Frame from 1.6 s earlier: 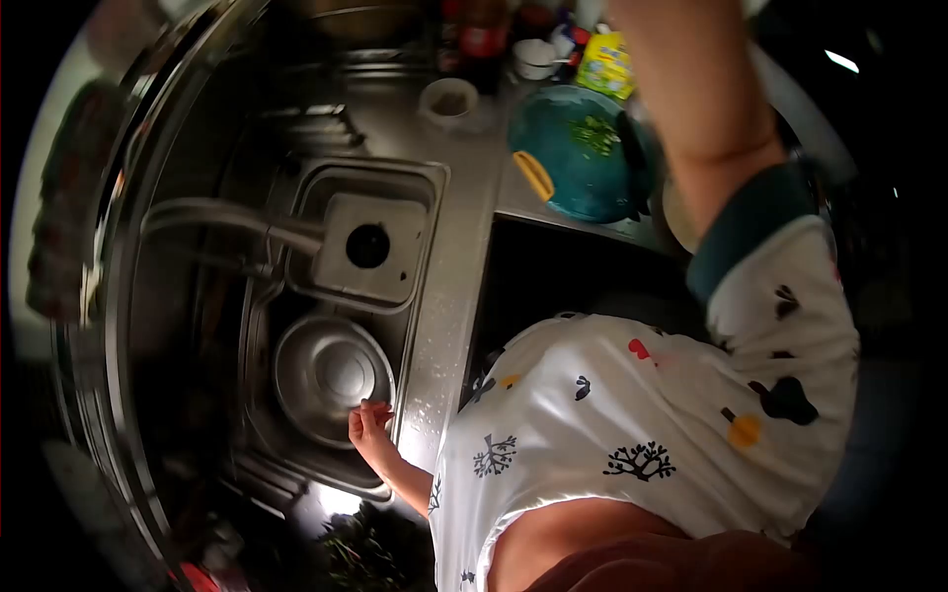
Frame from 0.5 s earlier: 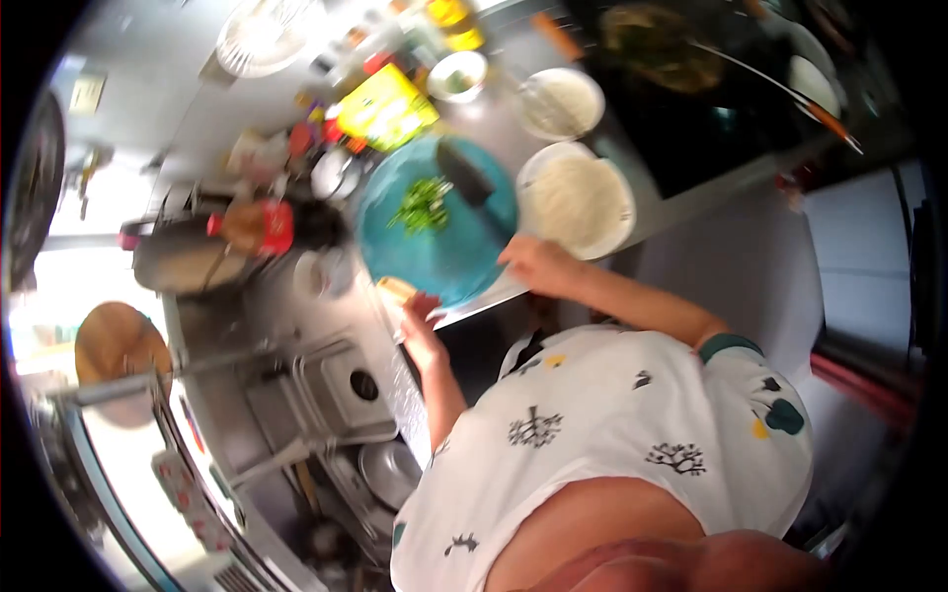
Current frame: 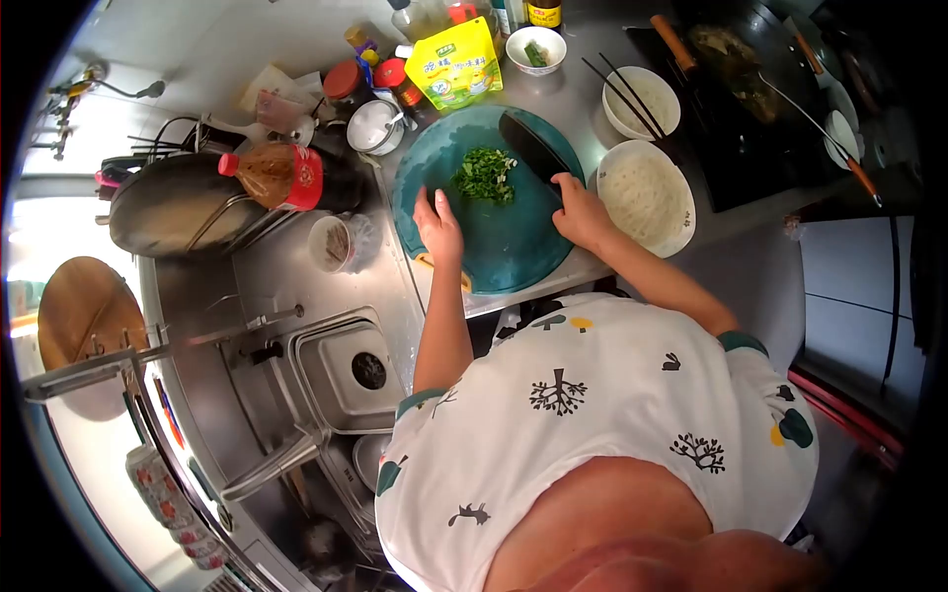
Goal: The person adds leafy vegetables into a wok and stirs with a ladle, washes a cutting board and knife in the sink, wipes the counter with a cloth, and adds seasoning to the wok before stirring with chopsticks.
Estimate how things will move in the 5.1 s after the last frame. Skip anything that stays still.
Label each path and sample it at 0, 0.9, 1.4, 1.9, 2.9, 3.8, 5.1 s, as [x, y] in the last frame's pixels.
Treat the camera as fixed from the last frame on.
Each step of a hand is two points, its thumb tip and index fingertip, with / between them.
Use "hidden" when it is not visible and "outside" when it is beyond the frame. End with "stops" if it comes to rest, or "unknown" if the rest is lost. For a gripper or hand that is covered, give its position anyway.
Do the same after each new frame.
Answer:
black cleaver: [539, 155] [537, 187] [517, 222] [521, 212] [851, 120] [860, 146] [520, 158]
chopped leafy greens: [484, 175] [493, 170] [480, 176] [467, 172] [727, 77] stops
left hand: [440, 194]/[424, 188] [504, 177]/[480, 150] [487, 172]/[473, 159] [485, 161]/[471, 151] [762, 32]/[752, 25] [848, 72]/[844, 68] [455, 218]/[436, 203]
right hand: [559, 209]/[557, 181] [559, 214]/[554, 209] [525, 235]/[519, 224] [543, 244]/[532, 229] [853, 143]/[847, 143] [863, 171]/[856, 165] [552, 180]/[548, 170]

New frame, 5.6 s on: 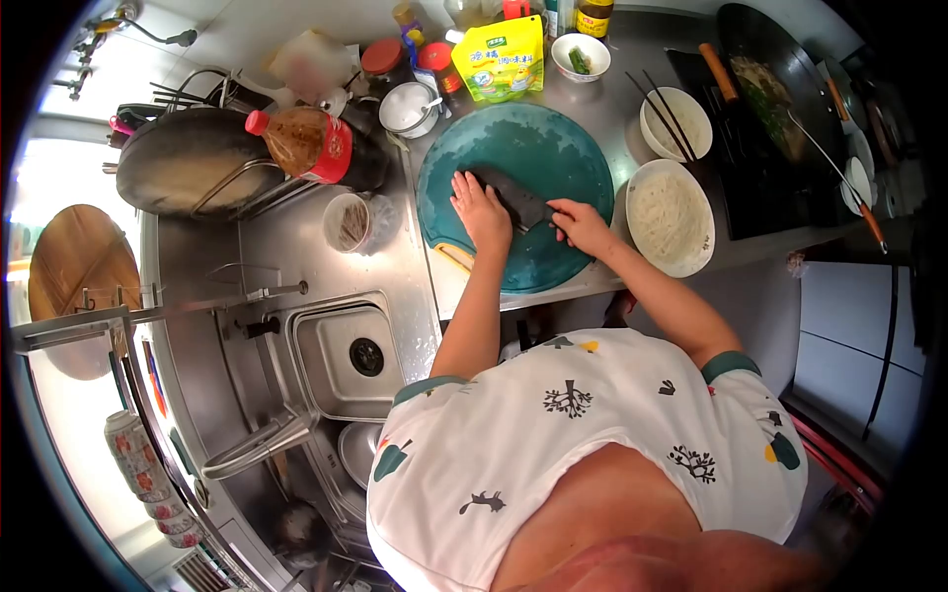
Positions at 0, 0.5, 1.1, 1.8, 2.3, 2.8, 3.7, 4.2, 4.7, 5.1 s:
black cleaver: [521, 204] [618, 197] [874, 215] [881, 249] [391, 436] [361, 441] [360, 408] [360, 389] [343, 401] [349, 429]
left hand: [488, 187]/[468, 173] [593, 143]/[576, 117] [830, 105]/[822, 98] [880, 154]/[875, 146] [416, 430]/[432, 416] [363, 439]/[369, 438] [336, 387]/[338, 377] [340, 390]/[345, 383] [357, 404]/[349, 395] [376, 433]/[361, 428]
right hand: [554, 216]/[545, 206] [648, 225]/[634, 207] [874, 253]/[873, 234] [871, 285]/[879, 270] [451, 452]/[429, 450] [289, 394]/[285, 392] [339, 419]/[340, 409] [310, 410]/[314, 407] [298, 387]/[300, 387] [295, 404]/[300, 398]

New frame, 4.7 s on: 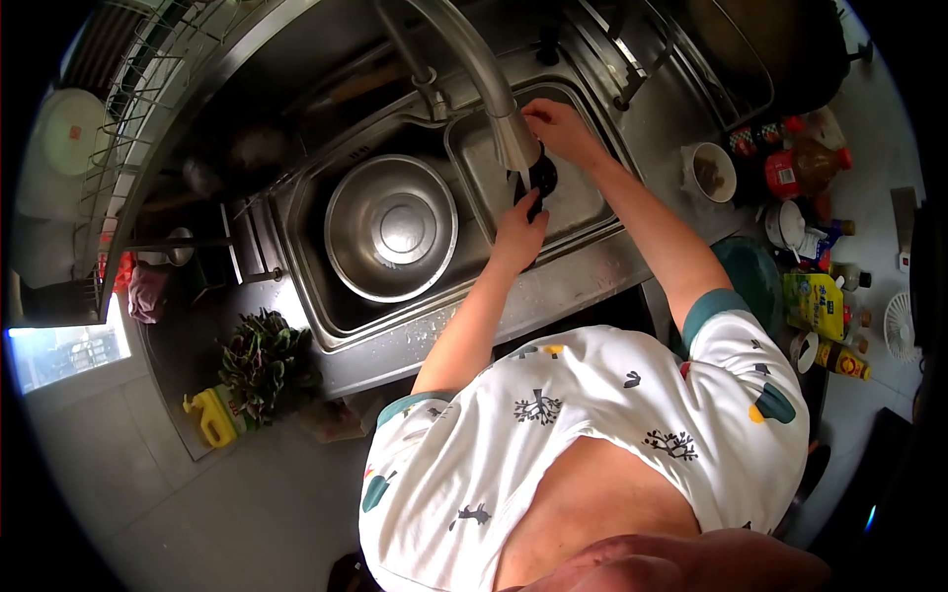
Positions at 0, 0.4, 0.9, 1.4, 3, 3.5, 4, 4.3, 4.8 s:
black cleaver: [529, 184] [497, 202] [509, 217] [559, 211] hidden hidden hidden hidden hidden
round teal cutting board with yellow handle: [744, 284] [744, 284] [744, 284] [744, 284] [744, 284] [744, 284] [724, 320] [725, 329] [576, 288]
left hand: [541, 210]/[534, 188] [516, 247]/[504, 219] [512, 255]/[507, 235] [537, 212]/[555, 211] unknown
right hand: [527, 115]/[521, 114] [475, 102]/[474, 103] [463, 83]/[463, 83] [574, 254]/[560, 231] unknown

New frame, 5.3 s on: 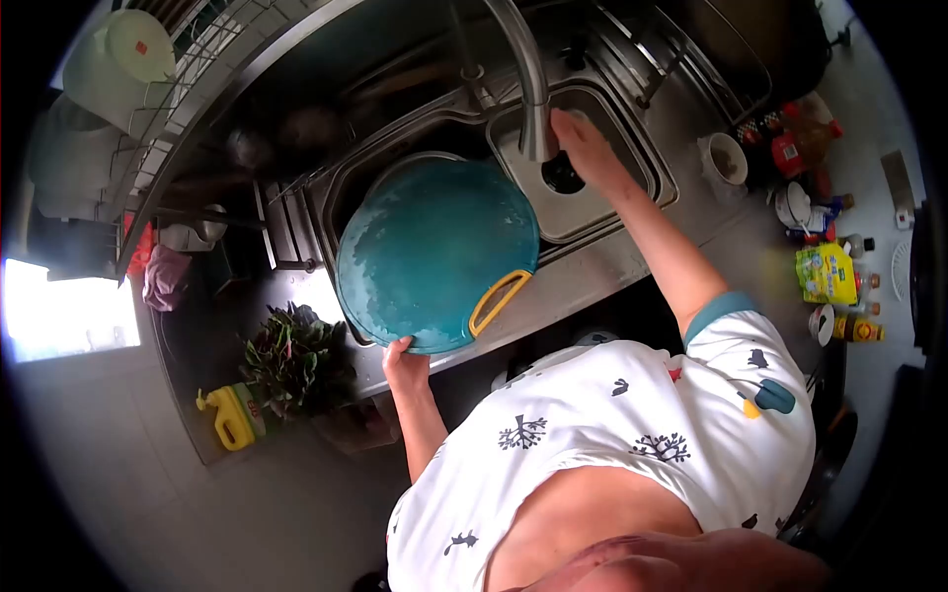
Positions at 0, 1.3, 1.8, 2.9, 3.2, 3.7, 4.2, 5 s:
round teal cutting board with yellow handle: [437, 256] [453, 198] [450, 199] [425, 209] [429, 226] [431, 233] [422, 248] [648, 183]
left hand: [406, 337]/[402, 308] [441, 277]/[432, 259] [437, 280]/[431, 263] [436, 285]/[423, 264] [425, 307]/[415, 287] [418, 312]/[407, 293] [396, 331]/[387, 315] [564, 250]/[576, 231]
right hand: [546, 119]/[529, 116] [406, 262]/[389, 237] [410, 231]/[402, 199] [391, 260]/[376, 219] [421, 187]/[424, 161] [476, 167]/[474, 142] [502, 92]/[500, 77] [734, 152]/[730, 126]

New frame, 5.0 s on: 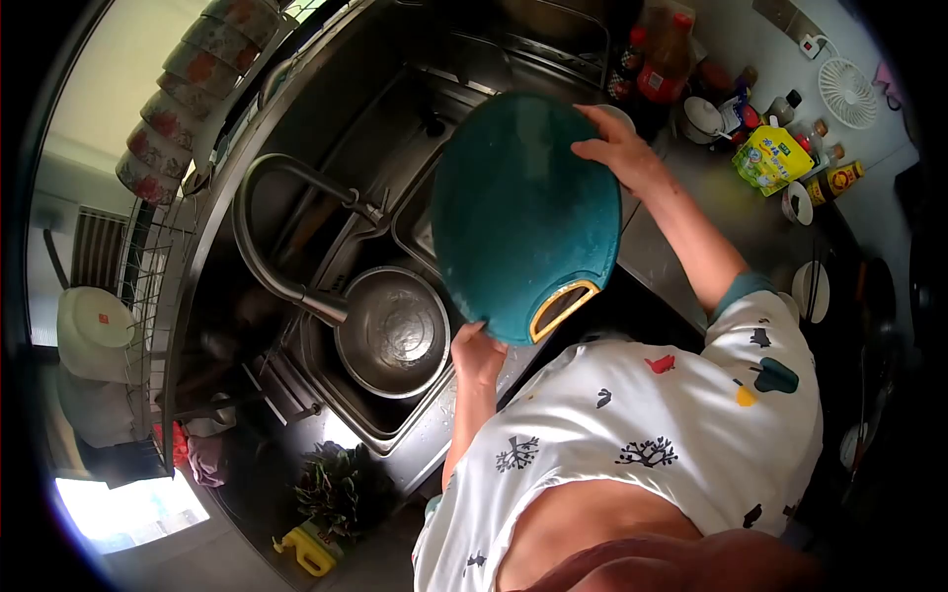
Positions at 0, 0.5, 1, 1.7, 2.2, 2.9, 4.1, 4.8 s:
round teal cutting board with yellow handle: [526, 218] [563, 31] [442, 27] [491, 17] stops
pink wiping cloth: [206, 459] [206, 459] [206, 459] [205, 461] [397, 514] [750, 439] [762, 348] [701, 258]
large white bowl of noodles: hidden hidden hidden hidden [775, 341] [775, 341] [698, 337] [538, 303]
left hand: [480, 322]/[486, 297] [503, 196]/[517, 189] [401, 421]/[407, 419] [211, 475]/[220, 465] [235, 406]/[228, 400] [712, 416]/[717, 415] [655, 376]/[654, 348] [500, 365]/[494, 332]
right hand: [572, 146]/[562, 118] outside outside [491, 275]/[474, 249] [534, 397]/[530, 386] [766, 418]/[763, 415] [743, 329]/[758, 315] [721, 250]/[715, 227]

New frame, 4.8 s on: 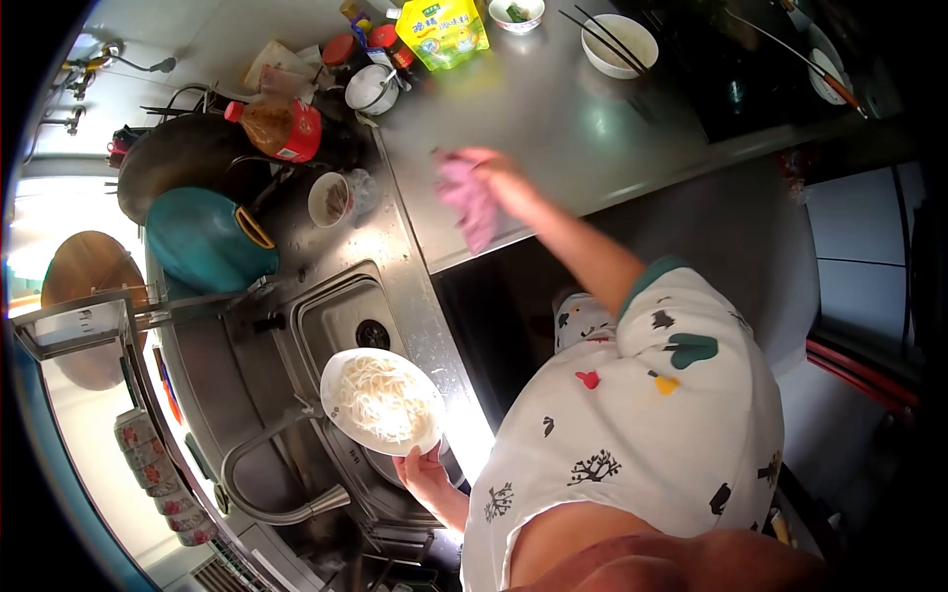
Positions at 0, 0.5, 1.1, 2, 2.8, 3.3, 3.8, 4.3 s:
pink wiping cloth: [467, 198] [483, 133] [480, 89] [368, 326] [423, 521] [457, 517] [297, 284] [285, 290]
large white bowl of noodles: [382, 401] [382, 305] [403, 224] [510, 128] [503, 120] stops
left hand: [417, 448]/[399, 429] [408, 367]/[395, 345] [406, 288]/[398, 267] [483, 171]/[487, 154] [425, 463]/[415, 457] [482, 566]/[481, 563] [395, 490]/[395, 486] [376, 429]/[378, 424]
right hand: [468, 172]/[451, 157] [469, 131]/[459, 120] [480, 95]/[476, 76] [409, 350]/[379, 333] [458, 502]/[438, 505] [494, 508]/[485, 513] [315, 269]/[296, 261] [306, 284]/[295, 284]

